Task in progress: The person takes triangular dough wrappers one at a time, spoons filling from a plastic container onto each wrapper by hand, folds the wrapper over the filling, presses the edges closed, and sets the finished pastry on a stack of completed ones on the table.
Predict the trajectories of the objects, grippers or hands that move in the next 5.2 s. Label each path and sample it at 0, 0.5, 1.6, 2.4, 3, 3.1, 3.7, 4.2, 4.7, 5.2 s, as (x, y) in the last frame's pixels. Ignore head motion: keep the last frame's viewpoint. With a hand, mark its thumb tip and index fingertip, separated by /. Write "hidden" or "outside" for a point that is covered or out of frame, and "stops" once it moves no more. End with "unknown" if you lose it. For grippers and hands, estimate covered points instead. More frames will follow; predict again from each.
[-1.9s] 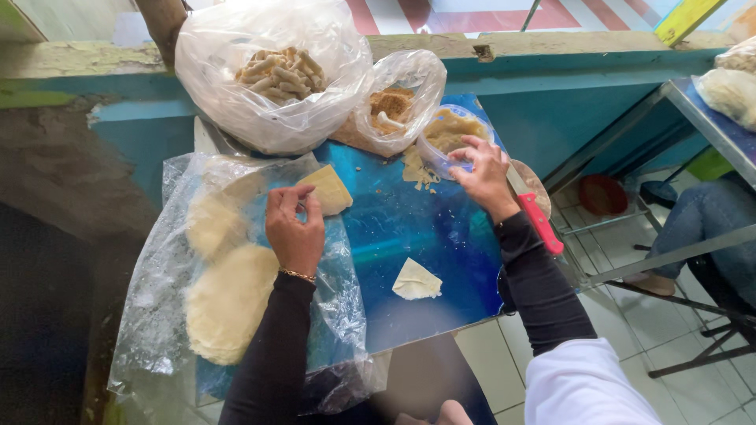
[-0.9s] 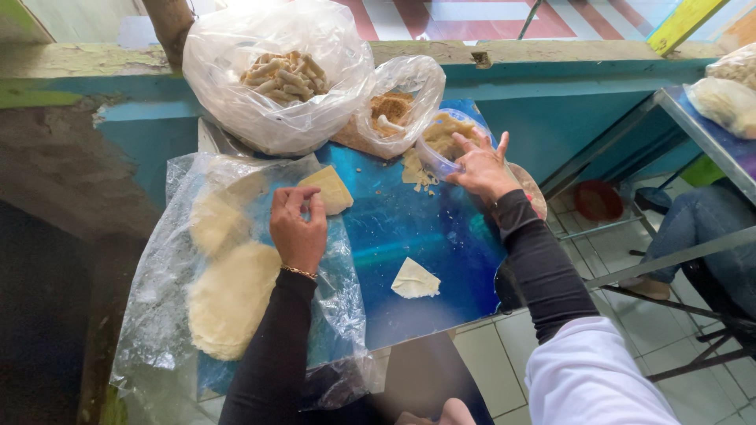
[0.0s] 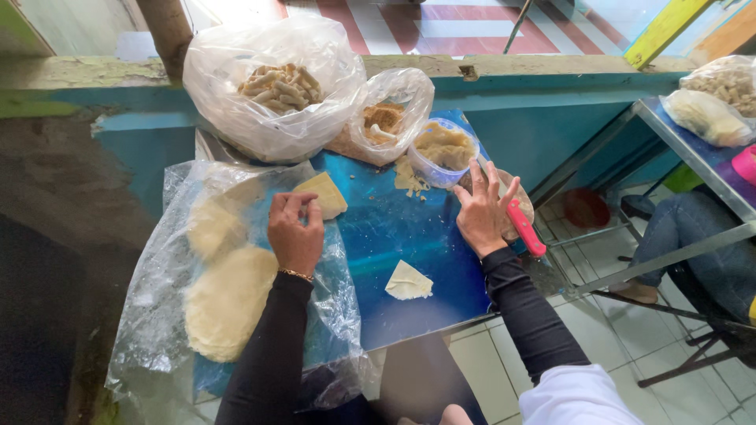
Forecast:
left hand: (313, 202)/(315, 197) (314, 203)/(315, 198) (369, 239)/(368, 236) (378, 255)/(374, 252) (383, 263)/(377, 255) (386, 269)/(380, 258) (394, 285)/(390, 257) (396, 284)/(392, 257) (396, 286)/(393, 260) (401, 287)/(397, 260)
right hand: (460, 196)/(455, 192) (461, 184)/(462, 173) (432, 268)/(418, 261) (434, 180)/(430, 163) (425, 223)/(414, 210) (424, 254)/(408, 243) (437, 267)/(408, 255) (433, 280)/(407, 266) (436, 258)/(409, 249) (446, 202)/(450, 174)

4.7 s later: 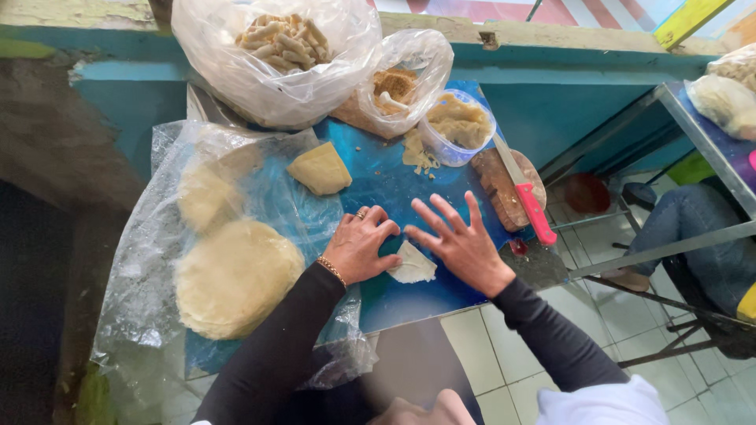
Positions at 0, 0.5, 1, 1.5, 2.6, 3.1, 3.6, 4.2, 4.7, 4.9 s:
small white plastic spoon: (391, 102) (391, 102) (388, 102) (392, 92) (419, 251) (423, 252) (426, 250) (426, 139) (402, 113) (393, 102)
left hand: (396, 264)/(393, 237) (401, 265)/(398, 237) (402, 265)/(401, 239) (404, 269)/(402, 245) (388, 234)/(387, 226) (396, 266)/(402, 260) (395, 270)/(401, 261) (404, 280)/(401, 264) (410, 277)/(406, 271) (410, 272)/(403, 262)
right hand: (438, 237)/(411, 227) (452, 179)/(459, 150) (396, 99)/(398, 98) (394, 82)/(388, 86) (438, 253)/(432, 246) (442, 257)/(436, 251) (452, 256)/(444, 248) (450, 150)/(447, 146) (403, 107)/(400, 90) (436, 213)/(435, 205)

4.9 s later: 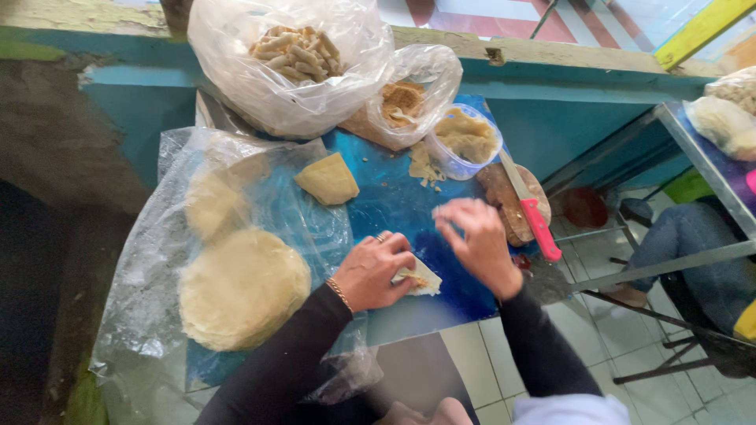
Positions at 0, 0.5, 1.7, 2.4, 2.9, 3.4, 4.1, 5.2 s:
left hand: (412, 284)/(406, 274) (388, 275)/(382, 269) (393, 275)/(391, 264) (387, 286)/(378, 274) (390, 279)/(384, 272) (391, 277)/(382, 274) (394, 299)/(386, 287) (406, 280)/(404, 279)
right hand: (439, 225)/(439, 217) (423, 277)/(429, 272) (419, 288)/(415, 278) (414, 287)/(413, 280) (412, 287)/(412, 280) (409, 290)/(409, 282) (404, 299)/(408, 286) (417, 285)/(418, 270)

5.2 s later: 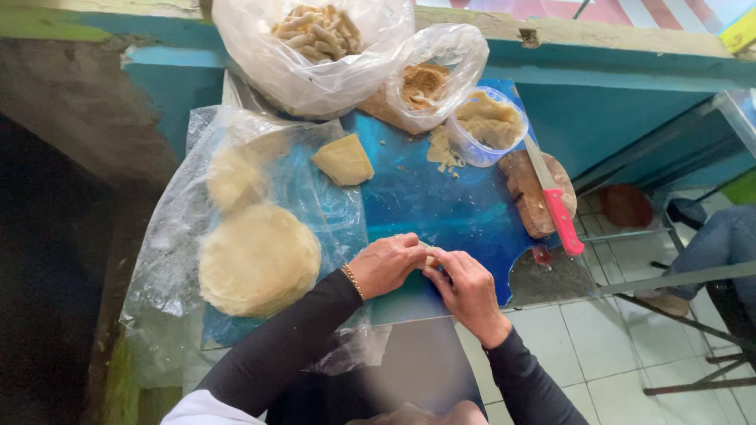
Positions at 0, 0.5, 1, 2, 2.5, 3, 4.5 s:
triangular dough wrapper: (428, 257) (416, 254) (414, 252) (415, 248) (409, 239) outside hidden
left hand: (421, 266)/(419, 264) (416, 268)/(410, 263) (414, 262)/(407, 256) (409, 251)/(407, 246) (401, 236)/(405, 224) (383, 213)/(387, 208) (325, 169)/(327, 157)
right hand: (431, 271)/(433, 256) (420, 259)/(429, 252) (422, 261)/(423, 255) (420, 258)/(421, 249) (417, 258)/(420, 237) (414, 11)/outside (375, 183)/(374, 177)

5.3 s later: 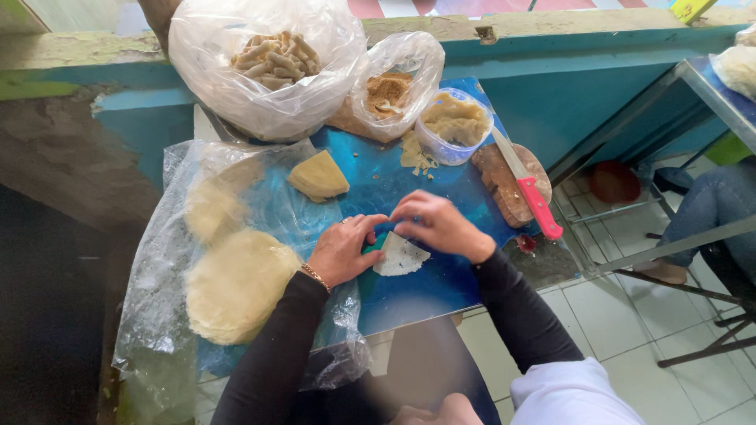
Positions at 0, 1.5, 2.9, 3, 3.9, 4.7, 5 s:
left hand: (380, 257)/(385, 222) (380, 257)/(385, 229) (379, 256)/(384, 229) (380, 256)/(384, 229) (383, 258)/(386, 230) (409, 292)/(405, 292) (407, 285)/(415, 277)
right hand: (400, 228)/(397, 216) (432, 158)/(451, 127) (425, 239)/(404, 230) (425, 244)/(397, 236) (443, 227)/(419, 227) (402, 104)/(406, 101) (401, 94)/(395, 94)

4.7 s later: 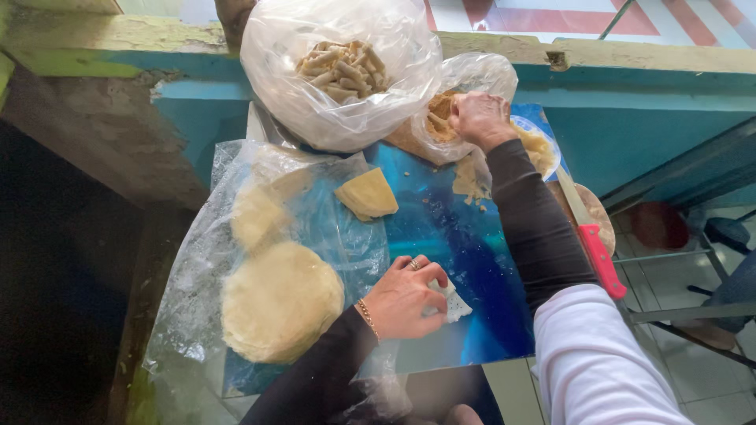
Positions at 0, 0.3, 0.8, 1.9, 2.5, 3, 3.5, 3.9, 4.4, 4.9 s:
triangular dough wrapper with small holes: (450, 302) (450, 302) (450, 302) (450, 302) (439, 291) (437, 290) (442, 291) (442, 291) (438, 284) (437, 291)
small white plastic spoon: (442, 123) (445, 115) (466, 115) (444, 283) (453, 294) (447, 288) (471, 112) (447, 116) stops
left hand: (439, 320)/(435, 318) (440, 313)/(449, 306) (420, 285)/(414, 278) (412, 253)/(410, 245) (410, 278)/(404, 271) (406, 282)/(402, 280) (415, 284)/(416, 278) (421, 285)/(423, 280) (413, 280)/(416, 271) (426, 292)/(430, 284)
right hand: (452, 119)/(457, 115) (452, 109)/(447, 108) (483, 105)/(480, 107) (470, 288)/(465, 277) (484, 315)/(471, 299) (485, 310)/(478, 296) (488, 119)/(491, 113) (466, 206)/(470, 203) (458, 296)/(466, 288) (444, 304)/(454, 287)

